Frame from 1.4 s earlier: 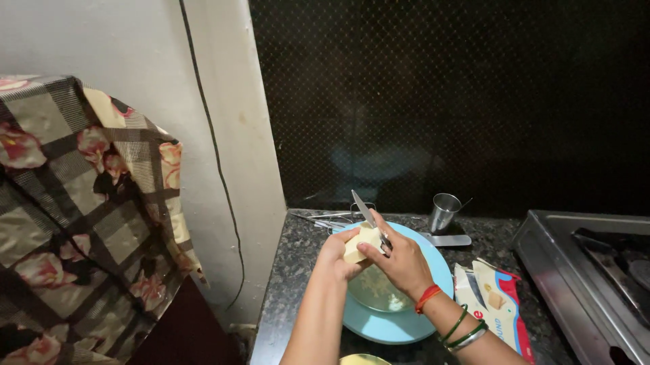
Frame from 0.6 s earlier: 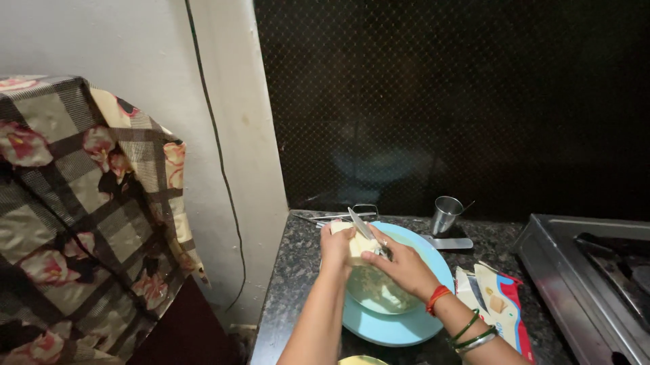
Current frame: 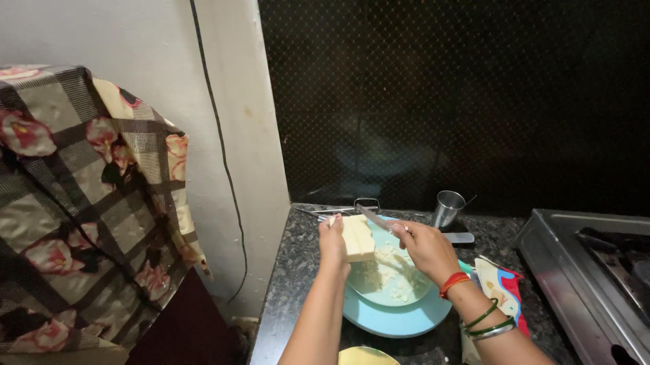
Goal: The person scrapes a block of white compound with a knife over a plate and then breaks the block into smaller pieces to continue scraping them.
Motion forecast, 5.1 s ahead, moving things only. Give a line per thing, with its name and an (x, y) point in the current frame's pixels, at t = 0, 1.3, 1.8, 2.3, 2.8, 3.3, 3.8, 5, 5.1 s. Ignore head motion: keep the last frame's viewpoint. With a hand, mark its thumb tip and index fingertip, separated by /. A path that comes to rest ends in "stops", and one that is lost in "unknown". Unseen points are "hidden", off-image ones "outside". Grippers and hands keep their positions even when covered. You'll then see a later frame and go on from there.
white compound chocolate block: (355, 237) (378, 231) (355, 233) (356, 235) (369, 240) (374, 242) (374, 241) (356, 240) (357, 240)
knife with teal handle: (408, 236) (401, 226) (412, 237) (416, 234) (398, 241) (396, 231) (397, 238) (418, 230) (421, 230)
left hand: (338, 218)/(338, 218) (364, 214)/(376, 215) (341, 215)/(328, 222) (336, 216)/(334, 220) (353, 226)/(368, 225) (366, 225)/(375, 227) (361, 225)/(368, 226) (338, 216)/(339, 222) (335, 218)/(339, 223)
right hand: (395, 226)/(390, 222) (386, 227)/(386, 204) (400, 231)/(395, 229) (406, 238)/(401, 228) (379, 245)/(388, 213) (382, 235)/(385, 210) (383, 239)/(386, 215) (398, 234)/(408, 223) (396, 239)/(413, 222)

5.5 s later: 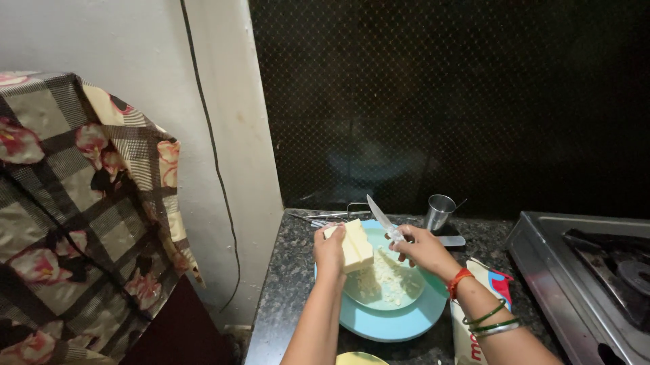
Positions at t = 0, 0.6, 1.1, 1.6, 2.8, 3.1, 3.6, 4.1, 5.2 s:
white compound chocolate block: (353, 245) (365, 254) (368, 252) (353, 248) (352, 255) (359, 258) (364, 253) (365, 247) (369, 235)
knife with teal handle: (401, 241) (387, 240) (386, 238) (388, 250) (395, 243) (392, 236) (391, 239) (399, 225) (398, 260)
left hand: (341, 227)/(335, 224) (356, 239)/(368, 238) (362, 236)/(373, 236) (338, 230)/(346, 232) (336, 232)/(354, 237) (353, 237)/(370, 239) (362, 229)/(373, 234) (367, 227)/(382, 235) (335, 225)/(350, 219)
right hand: (394, 246)/(390, 241) (363, 259)/(379, 212) (364, 249)/(377, 215) (372, 248)/(372, 227) (393, 232)/(387, 215) (379, 231)/(376, 217) (383, 230)/(375, 218) (393, 222)/(378, 208) (396, 228)/(387, 237)

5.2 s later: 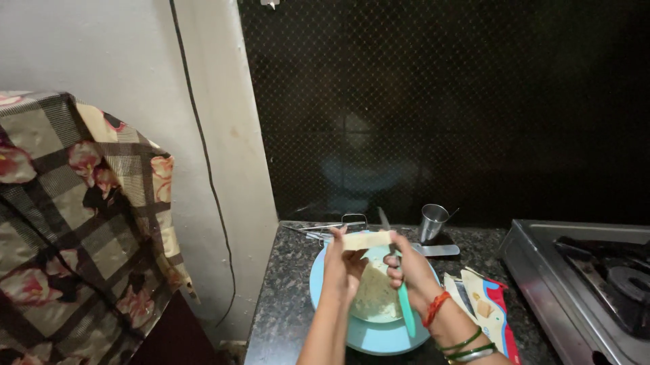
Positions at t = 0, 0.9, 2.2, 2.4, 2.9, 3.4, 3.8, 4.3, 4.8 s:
white compound chocolate block: (367, 241) (345, 247) (331, 249) (331, 250) (334, 250) (334, 247) (346, 248) (351, 251) (343, 244)
knife with teal handle: (396, 266) (383, 256) (396, 256) (402, 254) (393, 256) (383, 255) (379, 250) (371, 250) (373, 244)
left hand: (332, 232)/(348, 226) (315, 232)/(343, 223) (304, 227)/(318, 223) (304, 230)/(321, 229) (304, 232)/(320, 227) (300, 232)/(337, 225) (324, 240)/(349, 230) (340, 244)/(354, 243) (351, 232)/(360, 232)
right hand: (394, 234)/(385, 243) (371, 253)/(373, 227) (383, 265)/(382, 242) (382, 262)/(398, 255) (382, 249)/(383, 262) (380, 252)/(369, 230) (361, 252)/(377, 219) (354, 250)/(365, 222) (364, 242)/(367, 223)

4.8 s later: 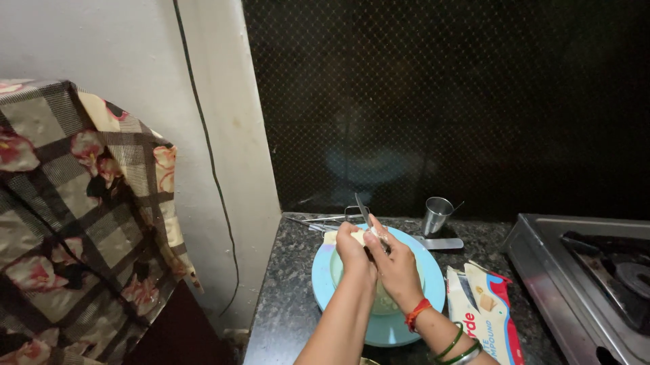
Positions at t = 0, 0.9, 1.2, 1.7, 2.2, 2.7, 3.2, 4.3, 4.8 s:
white compound chocolate block: (347, 238) (341, 237) (337, 237) (328, 240) (342, 240) (347, 242) (366, 244) (368, 255) (351, 238)
knife with teal handle: (378, 238) (374, 250) (375, 256) (397, 256) (405, 247) (391, 246) (398, 234) (383, 235) (386, 245)
left hand: (355, 226)/(365, 226) (344, 223)/(354, 231) (344, 229)/(338, 228) (336, 222)/(336, 225) (320, 218)/(338, 217) (312, 229)/(342, 222) (353, 239)/(359, 235) (365, 235)/(372, 239) (341, 228)/(337, 231)
right hand: (369, 237)/(372, 217) (369, 238)/(363, 227) (372, 244)/(360, 240) (386, 261)/(382, 242) (385, 248)/(394, 231) (372, 250)/(383, 220) (385, 235)/(393, 206) (376, 235)/(374, 217) (382, 235)/(377, 221)

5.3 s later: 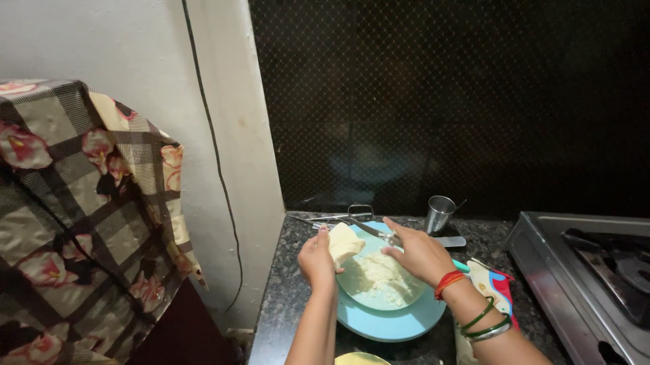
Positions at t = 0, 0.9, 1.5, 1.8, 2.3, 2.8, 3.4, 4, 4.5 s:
white compound chocolate block: (343, 244) (348, 240) (350, 242) (352, 239) (353, 243) (365, 248) (366, 250) (367, 249) (365, 240)
knife with teal handle: (403, 244) (404, 247) (402, 254) (403, 254) (396, 242) (388, 230) (391, 234) (387, 229) (384, 227)
left hand: (324, 227)/(328, 235) (329, 227)/(332, 228) (330, 231)/(334, 231) (340, 231)/(337, 227) (349, 240)/(338, 234) (363, 236)/(367, 238) (363, 237)/(367, 239) (363, 234)/(371, 236) (364, 230)/(363, 229)
right hand: (384, 250)/(383, 214) (395, 244)/(398, 247) (387, 247)/(395, 243) (395, 252)/(389, 241) (396, 237)/(384, 231) (381, 227)/(376, 210) (379, 225)/(369, 218) (380, 223)/(374, 207) (383, 222)/(376, 214)

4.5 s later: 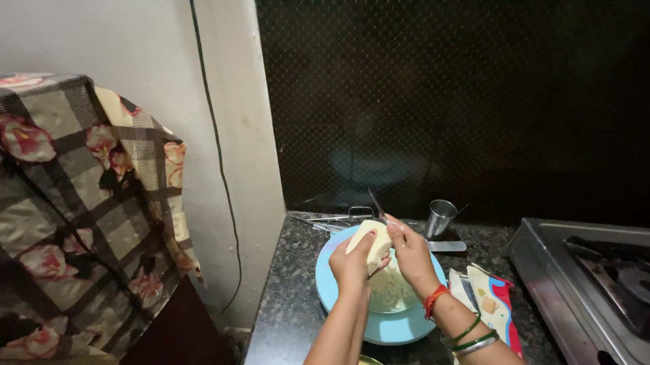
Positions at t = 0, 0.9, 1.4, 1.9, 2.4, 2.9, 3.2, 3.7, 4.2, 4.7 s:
white compound chocolate block: (372, 243) (356, 237) (355, 237) (362, 241) (397, 243) (447, 254) (457, 250) (475, 228) (463, 228) (457, 260)
knife with teal handle: (392, 230) (401, 255) (408, 258) (412, 262) stops
Morde white compound packet: (484, 315) (484, 315) (484, 315) (484, 315) (484, 315) (484, 313) (482, 315) (468, 317) (469, 317) (473, 313)
left hand: (372, 233)/(370, 232) (343, 228)/(338, 222) (340, 231)/(336, 222) (353, 235)/(345, 225) (385, 238)/(377, 234) (439, 248)/(438, 243) (452, 246)/(440, 242) (465, 256)/(468, 260) (475, 281)/(470, 275) (500, 283)/(479, 264)
right hand: (391, 225)/(384, 217) (392, 233)/(397, 254) (406, 248)/(394, 243) (405, 238)/(405, 238) (433, 234)/(427, 226) (472, 249)/(464, 241) (471, 232)/(458, 229) (483, 220)/(477, 215) (472, 221)/(467, 213) (468, 257)/(465, 254)

